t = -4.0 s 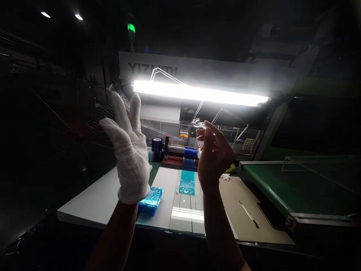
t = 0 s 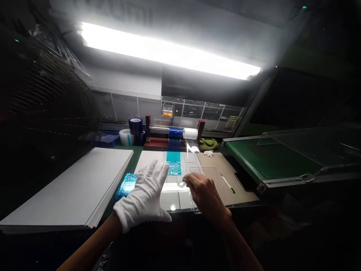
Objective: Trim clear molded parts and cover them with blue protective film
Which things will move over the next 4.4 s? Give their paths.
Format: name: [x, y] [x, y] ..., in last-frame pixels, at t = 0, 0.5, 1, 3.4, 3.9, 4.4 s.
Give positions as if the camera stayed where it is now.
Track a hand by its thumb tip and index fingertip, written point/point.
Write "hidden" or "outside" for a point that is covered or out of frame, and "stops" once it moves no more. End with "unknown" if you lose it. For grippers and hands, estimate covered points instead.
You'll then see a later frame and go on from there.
clear molded plastic plate: [166, 188] [179, 178] hidden hidden [182, 189] [181, 211]
clear molded plastic plate: [197, 188] [204, 180] [211, 169] [207, 165] stops
clear plastic sprue: [182, 183] [191, 177] hidden hidden hidden hidden
slim metal trimming knife: [228, 184] [228, 184] [228, 184] [228, 186] [200, 189] [191, 214]
left hand: [171, 220]/[168, 164] [175, 192]/[179, 155] unknown
right hand: [187, 179]/[182, 183] [208, 203]/[201, 165] [210, 181]/[207, 157] [226, 177]/[224, 178] [202, 181]/[196, 191] [182, 260]/[187, 219]

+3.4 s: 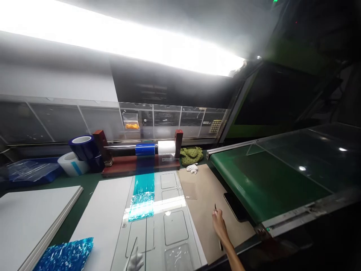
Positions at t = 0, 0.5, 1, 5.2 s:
slim metal trimming knife: [218, 224] outside outside [222, 228]
right hand: [214, 211]/[212, 212] outside unknown

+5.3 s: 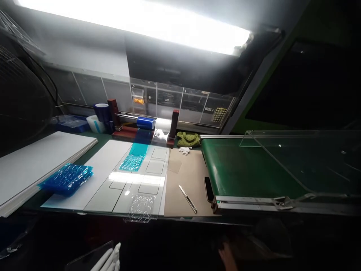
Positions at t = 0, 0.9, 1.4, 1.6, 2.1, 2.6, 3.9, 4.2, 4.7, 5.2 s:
clear molded plastic plate: hidden [111, 206] [84, 225] [89, 224] [141, 185] [150, 185] stops
clear molded plastic plate: [175, 166] [175, 166] [175, 166] [175, 166] [175, 166] [175, 166] [170, 177] [143, 211] [141, 215] [141, 222]
clear plastic sprue: hidden hidden hidden hidden hidden hidden [163, 174] [147, 192] [142, 197] [144, 205]

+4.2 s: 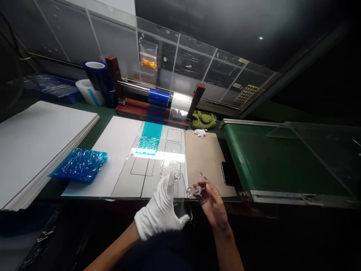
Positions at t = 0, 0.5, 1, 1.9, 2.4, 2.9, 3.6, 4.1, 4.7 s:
clear molded plastic plate: [183, 203] [180, 206] [182, 212] [196, 222] [169, 199] [139, 191] [141, 212] [160, 244] [158, 247]
clear plastic sprue: [195, 192] [190, 197] [195, 206] [211, 219] hidden hidden hidden hidden hidden
slim metal trimming knife: [205, 179] [205, 179] [205, 179] [205, 179] [205, 179] [205, 179] [193, 192] [179, 235] [173, 246]
left hand: [186, 216]/[173, 172] [179, 221]/[187, 188] [185, 230]/[193, 194] unknown
right hand: [207, 185]/[199, 184] [192, 194]/[188, 199] [202, 198]/[193, 204] [214, 213]/[210, 223] unknown

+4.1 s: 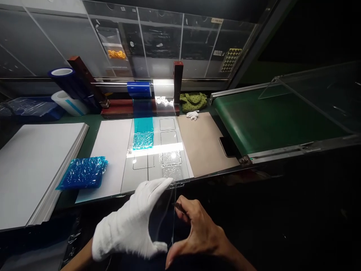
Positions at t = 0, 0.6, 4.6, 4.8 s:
clear molded plastic plate: [165, 218] [163, 222] [213, 230] [206, 234]
slim metal trimming knife: [180, 207] [176, 217] [210, 159] [210, 159]
left hand: [163, 245]/[172, 180] [161, 255]/[176, 186] [201, 243]/[213, 202] [190, 241]/[202, 198]
right hand: outside/[181, 220] outside/[174, 232] [244, 178]/[242, 178] [230, 195]/[231, 194]

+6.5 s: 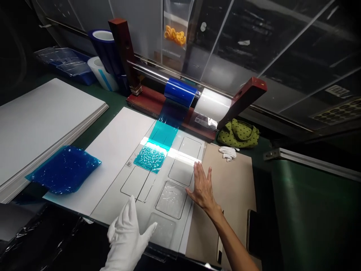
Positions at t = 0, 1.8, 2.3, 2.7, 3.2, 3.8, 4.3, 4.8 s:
slim metal trimming knife: [220, 245] [220, 245] [220, 245] [220, 245] [220, 245] [219, 235] [172, 215] [183, 222]
blue protective film strip: [158, 147] [151, 152] [125, 182] [123, 197] [129, 192] [134, 183] [137, 179] [137, 179]
left hand: [152, 219]/[130, 198] [134, 162]/[132, 160] [94, 211]/[86, 198] [71, 257]/[59, 249] [81, 244]/[77, 239] [112, 240]/[126, 225] [133, 224]/[150, 214] [139, 244]/[148, 221]
right hand: [189, 184]/[194, 165] [174, 200]/[176, 189] [120, 230]/[123, 237] outside [113, 267]/[116, 268] [220, 231]/[217, 223] [162, 214]/[161, 215] [180, 223]/[178, 226]

